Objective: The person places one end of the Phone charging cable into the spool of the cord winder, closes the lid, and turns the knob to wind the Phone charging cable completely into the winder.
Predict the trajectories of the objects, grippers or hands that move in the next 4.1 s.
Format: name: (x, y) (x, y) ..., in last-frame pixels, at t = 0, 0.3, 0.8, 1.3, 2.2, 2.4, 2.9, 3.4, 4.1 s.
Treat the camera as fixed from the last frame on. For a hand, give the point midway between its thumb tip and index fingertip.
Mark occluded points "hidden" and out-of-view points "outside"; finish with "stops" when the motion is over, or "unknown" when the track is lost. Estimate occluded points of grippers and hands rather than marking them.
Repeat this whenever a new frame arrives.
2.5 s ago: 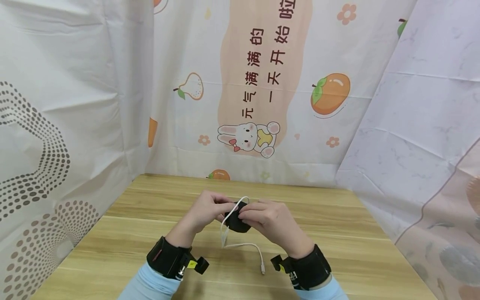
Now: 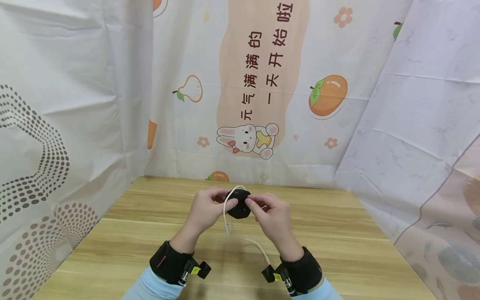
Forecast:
white phone charging cable: (227, 226) (225, 225) (224, 226) (226, 228) (229, 226) (229, 222) (231, 212) (228, 219) (221, 221)
right hand: (251, 201) (257, 199) (257, 205) (247, 211) (252, 208) (253, 206) (255, 204) (252, 205) (265, 196)

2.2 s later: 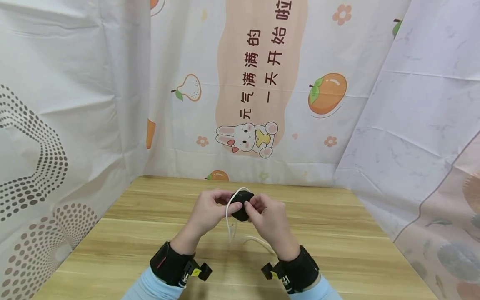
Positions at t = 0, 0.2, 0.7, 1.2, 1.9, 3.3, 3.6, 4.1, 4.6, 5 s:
black cord winder: (242, 206) (242, 205) (243, 203) (238, 202) (234, 201) (237, 212) (237, 212) (239, 206) stops
white phone charging cable: (229, 226) (229, 221) (230, 212) (228, 218) (221, 221) (223, 229) (223, 229) (224, 213) (227, 211) (228, 211)
left hand: (243, 203) (244, 203) (245, 203) (239, 199) (232, 196) (239, 206) (240, 206) (240, 202) stops
right hand: (252, 208) (252, 205) (255, 203) (252, 204) (264, 195) (243, 217) (243, 217) (245, 209) (249, 206) (248, 206)

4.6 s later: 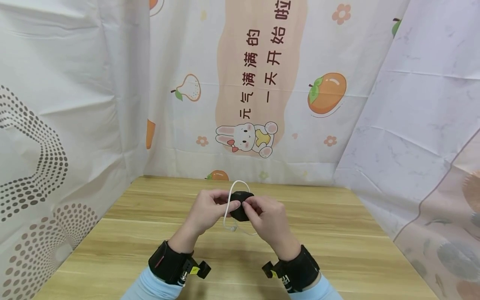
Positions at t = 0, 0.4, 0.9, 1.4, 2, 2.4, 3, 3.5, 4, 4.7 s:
left hand: (243, 202) (243, 202) (237, 198) (233, 198) (238, 202) (239, 205) (242, 204) (245, 204) (241, 201) (232, 198)
right hand: (249, 206) (248, 206) (251, 203) (266, 197) (252, 207) (245, 212) (250, 209) (256, 204) (252, 203) (264, 195)

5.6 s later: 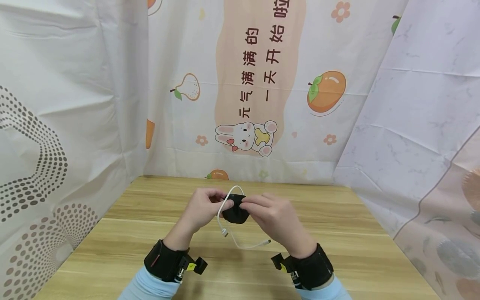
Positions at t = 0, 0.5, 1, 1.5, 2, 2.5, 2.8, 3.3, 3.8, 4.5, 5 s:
white phone charging cable: (220, 220) (220, 225) (218, 218) (225, 211) (229, 206) (224, 204) (221, 209) (221, 209) (224, 211) stops
right hand: (248, 210) (241, 219) (241, 213) (246, 207) (249, 204) (246, 205) (255, 198) (261, 196) (252, 205) (246, 211) (250, 210)

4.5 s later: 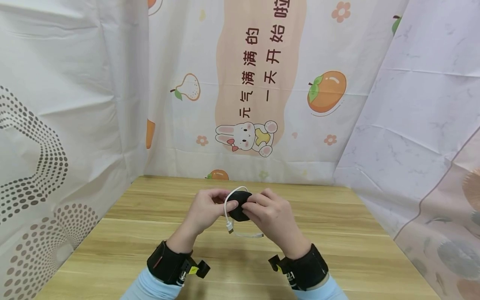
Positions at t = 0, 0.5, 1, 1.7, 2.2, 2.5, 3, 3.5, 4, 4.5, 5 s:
black cord winder: (240, 206) (242, 205) (244, 205) (243, 202) (237, 201) (234, 199) (234, 205) (235, 215) (236, 220) (238, 210) (240, 206)
white phone charging cable: (226, 212) (228, 211) (232, 209) (235, 205) (227, 204) (221, 203) (220, 207) (223, 212) (224, 217) (224, 209) (230, 206)
left hand: (241, 203) (242, 202) (244, 203) (243, 202) (237, 199) (231, 196) (232, 199) (237, 207) (238, 211) (238, 206) (241, 203)
right hand: (247, 211) (251, 210) (255, 212) (252, 207) (252, 205) (258, 199) (256, 201) (243, 218) (240, 225) (243, 215) (246, 209)

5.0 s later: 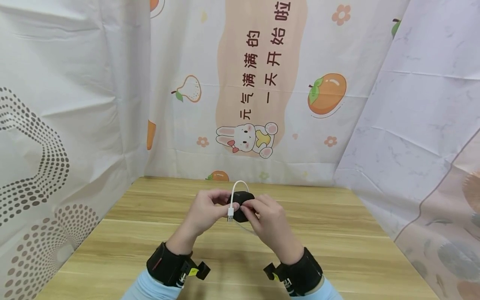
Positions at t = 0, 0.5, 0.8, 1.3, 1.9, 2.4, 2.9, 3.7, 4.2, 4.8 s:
white phone charging cable: (231, 208) (236, 208) (236, 208) (232, 205) (224, 199) (228, 203) (231, 206) (233, 205) stops
left hand: (241, 204) (245, 203) (245, 202) (240, 199) (234, 197) (239, 202) (242, 205) stops
right hand: (246, 210) (252, 206) (252, 205) (248, 206) (258, 203) (252, 209) (246, 215) (248, 208) (255, 205) (252, 206)

